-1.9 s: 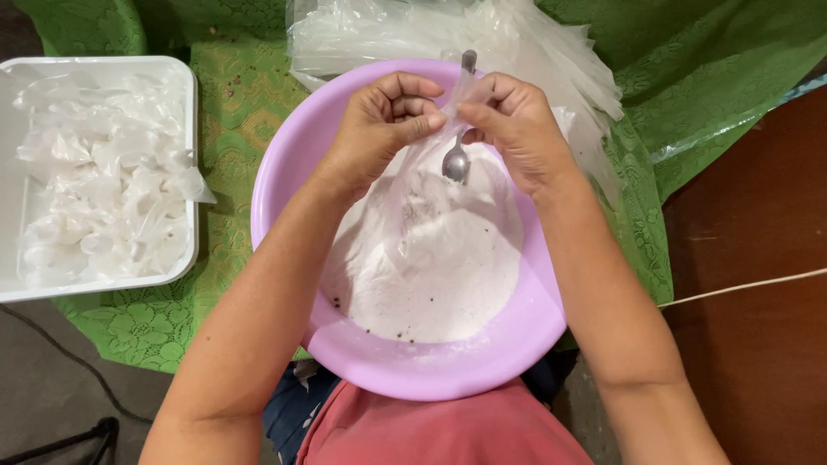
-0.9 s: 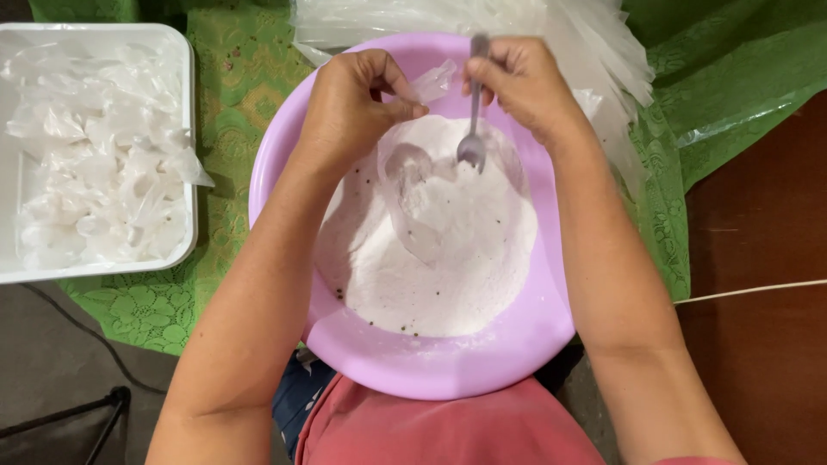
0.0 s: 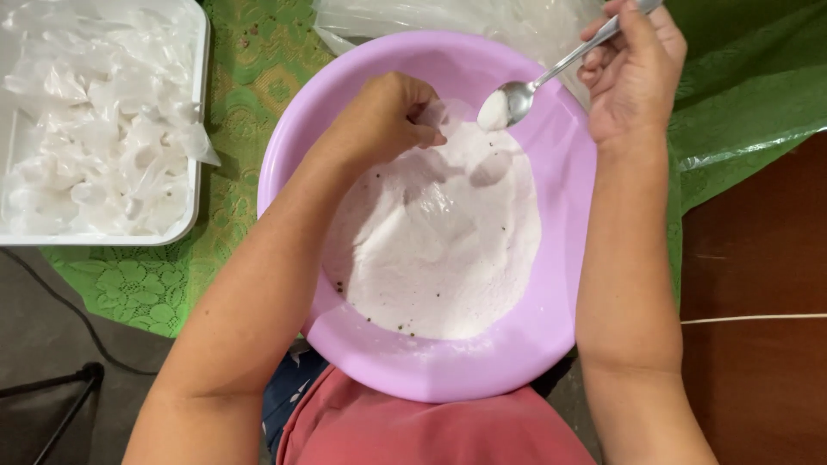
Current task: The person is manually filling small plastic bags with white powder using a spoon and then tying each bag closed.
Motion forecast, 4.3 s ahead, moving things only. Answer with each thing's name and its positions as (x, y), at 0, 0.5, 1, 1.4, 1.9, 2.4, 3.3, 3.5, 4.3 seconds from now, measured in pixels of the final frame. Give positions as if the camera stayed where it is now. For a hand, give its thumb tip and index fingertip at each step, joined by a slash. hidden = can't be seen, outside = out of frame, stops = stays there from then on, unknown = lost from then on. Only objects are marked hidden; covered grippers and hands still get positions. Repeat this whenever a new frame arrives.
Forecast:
metal spoon: (558, 67) (548, 64) (548, 63) (545, 64) (549, 65) (562, 59) (563, 50) (559, 49) (514, 98)
small clear plastic bag: (433, 161) (455, 189) (461, 194) (460, 199) (458, 196) (458, 181) (448, 95) (445, 99) (423, 34)
left hand: (437, 145)/(418, 133) (457, 170)/(438, 152) (465, 166)/(460, 171) (468, 162)/(460, 172) (472, 144)/(454, 164) (459, 150)/(459, 143) (450, 120)/(438, 92) (457, 119)/(442, 98) (443, 42)/(428, 34)
right hand: (619, 3)/(608, 10) outside/(621, 11) outside/(618, 9) outside/(602, 10) outside/(609, 9) outside/(632, 6) outside outside (555, 30)/(548, 35)

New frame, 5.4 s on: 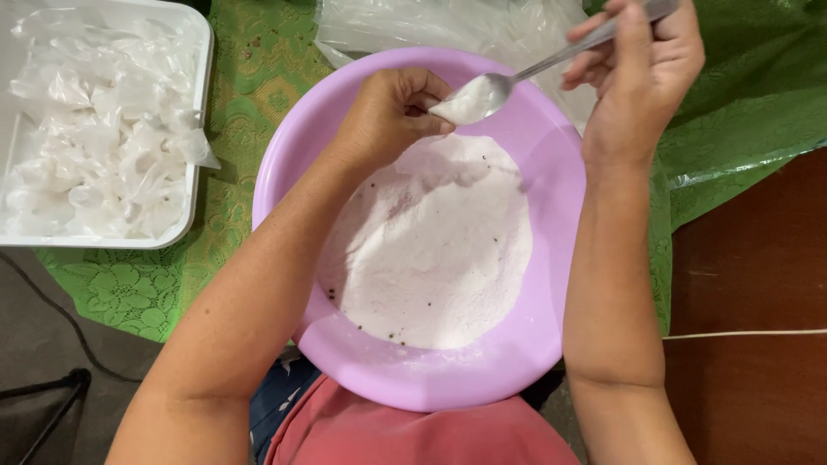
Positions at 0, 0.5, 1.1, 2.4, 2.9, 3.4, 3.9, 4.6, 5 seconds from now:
metal spoon: (549, 62) (485, 124) (480, 144) stops
small clear plastic bag: (452, 108) (447, 88) (467, 116) (475, 115) (458, 61) (459, 109) (416, 93) (442, 101) (452, 92)
left hand: (453, 132)/(456, 107) (454, 102)/(451, 69) (477, 157)/(484, 105) (484, 126)/(479, 144) (409, 73)/(408, 75) (478, 109)/(457, 121) (426, 69)/(433, 72) (446, 68)/(448, 102) (462, 93)/(445, 92)
right hand: (627, 8)/(612, 17) (519, 67)/(519, 52) (488, 80)/(501, 81) (493, 61)/(481, 41) (569, 43)/(564, 65) (491, 58)/(485, 73) (524, 40)/(516, 36) (453, 86)/(455, 86) (465, 83)/(456, 84)

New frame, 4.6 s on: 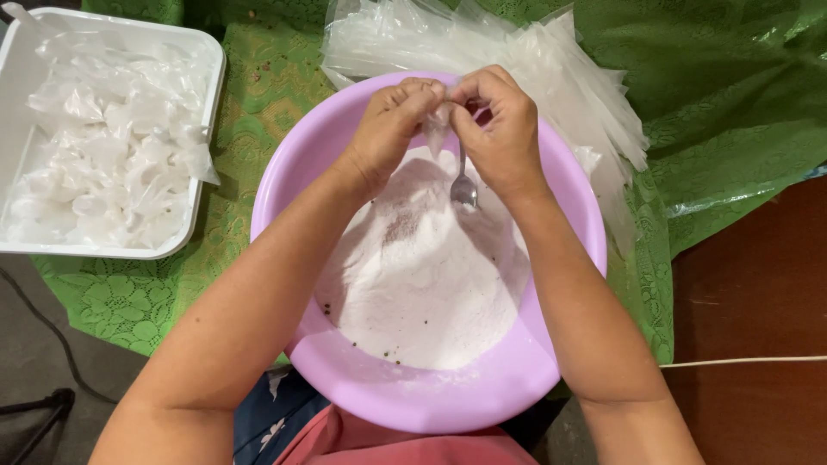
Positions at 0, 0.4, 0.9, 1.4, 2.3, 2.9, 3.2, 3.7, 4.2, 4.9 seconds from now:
metal spoon: (463, 158) (463, 158) (463, 158) (463, 158) (463, 158) (463, 158) (463, 158) (463, 158) (463, 158) (474, 140)
small clear plastic bag: (438, 119) (448, 110) (333, 102) (201, 102) stops
small clear plastic bag: hidden hidden hidden hidden (431, 130) (444, 124) (430, 137) (448, 126) (453, 135) (375, 146)
left hand: (442, 87)/(443, 119) (458, 110)/(441, 110) (297, 97)/(307, 97) (468, 64)/(469, 31) (365, 179)/(379, 190) (391, 229)/(393, 237) (448, 116)/(433, 115) (460, 81)/(453, 81) (465, 105)/(459, 102) (440, 79)/(428, 84)
right hand: (448, 105)/(450, 104) (461, 101)/(452, 102) (418, 157)/(412, 149) (427, 194)/(440, 197) (464, 91)/(457, 78) (426, 127)/(425, 135) (415, 151)/(414, 153) (450, 159)/(439, 149) (473, 103)/(480, 100) (484, 105)/(479, 108)

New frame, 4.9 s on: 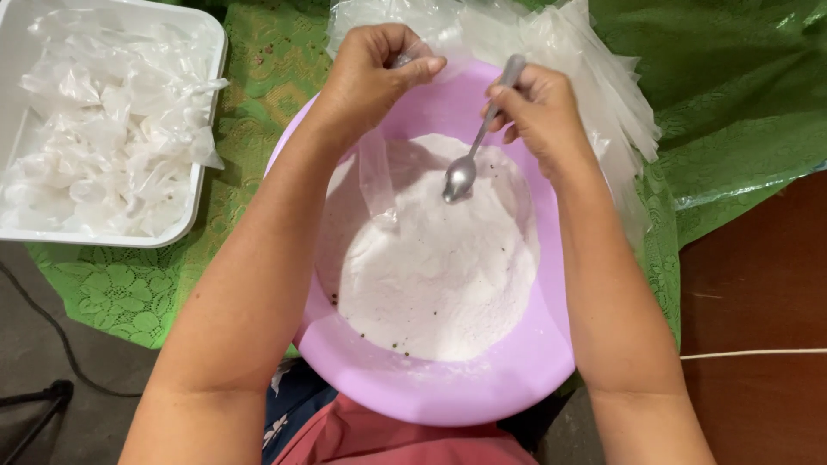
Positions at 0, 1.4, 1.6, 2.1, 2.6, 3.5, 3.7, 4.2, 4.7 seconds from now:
metal spoon: (483, 129) (575, 60) (553, 58) (459, 127) (566, 75) (500, 122) (499, 134) (485, 136) (485, 136)
small clear plastic bag: (379, 136) (386, 141) (389, 142) (387, 118) (387, 135) (404, 122) (405, 119) (422, 114) (467, 105)
left hand: (447, 66)/(434, 72) (451, 114)/(450, 112) (456, 142)/(447, 128) (449, 99)/(441, 82) (439, 139)/(428, 124) (463, 104)/(459, 83) (462, 100)/(461, 81) (472, 121)/(471, 102) (478, 153)/(468, 134)
right hand: (491, 94)/(486, 97) (631, 21)/(617, 22) (613, 13)/(590, 22) (477, 86)/(467, 98) (612, 37)/(601, 37) (511, 88)/(499, 94) (500, 106)/(495, 114) (473, 92)/(474, 86) (531, 63)/(542, 59)

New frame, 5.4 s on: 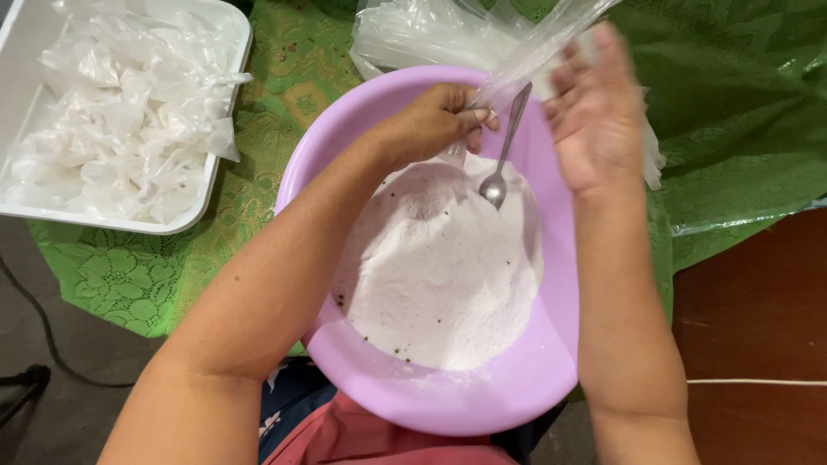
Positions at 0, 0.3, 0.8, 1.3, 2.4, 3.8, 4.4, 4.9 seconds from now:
small clear plastic bag: (510, 75) (545, 71) (495, 86) (495, 98) (465, 95) (513, 97) hidden hidden
left hand: (487, 112)/(495, 131) (490, 144)/(503, 125) (462, 72)/(451, 89) (501, 96)/(464, 103) (478, 86)/(473, 85) (511, 121)/(504, 105) (315, 27)/outside (632, 138)/(637, 149)
right hand: (597, 45)/(586, 47) (499, 73)/(484, 98) (542, 83)/(553, 100) (497, 94)/(507, 93) (474, 109)/(472, 115) (533, 78)/(536, 76) (440, 187)/(432, 161) (436, 196)/(449, 182)

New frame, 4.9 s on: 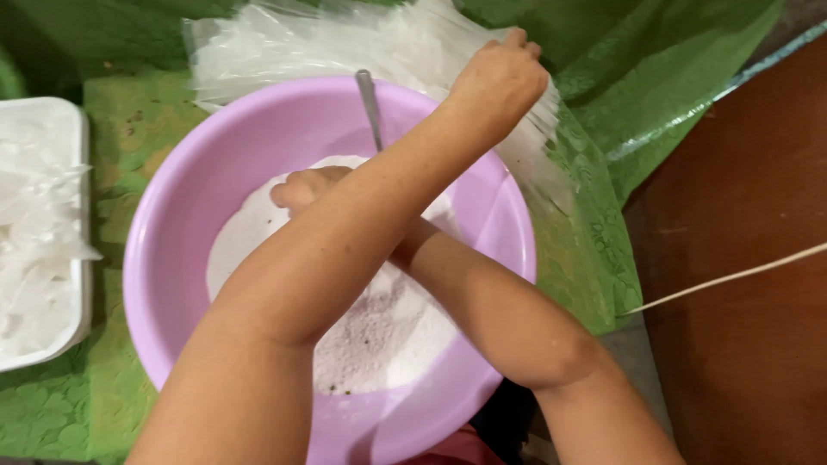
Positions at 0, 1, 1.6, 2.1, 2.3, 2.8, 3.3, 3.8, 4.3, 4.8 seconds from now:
metal spoon: (373, 123) (373, 123) (373, 123) (373, 123) (373, 123) (373, 123) (373, 123) (367, 143) (335, 181) (445, 72)
small clear plastic bag: hidden hidden (342, 35) (491, 24) (474, 22) (338, 55) (267, 111) (260, 111) (279, 139) (289, 139)
right hand: (307, 225)/(312, 208) (302, 202)/(291, 187) (364, 49)/(359, 54) (466, 3)/(472, 12) (444, 6)/(454, 9) (336, 62)/(359, 57) (361, 88)/(364, 67) (358, 69)/(348, 91) (336, 103)/(323, 115) outside/(494, 7)

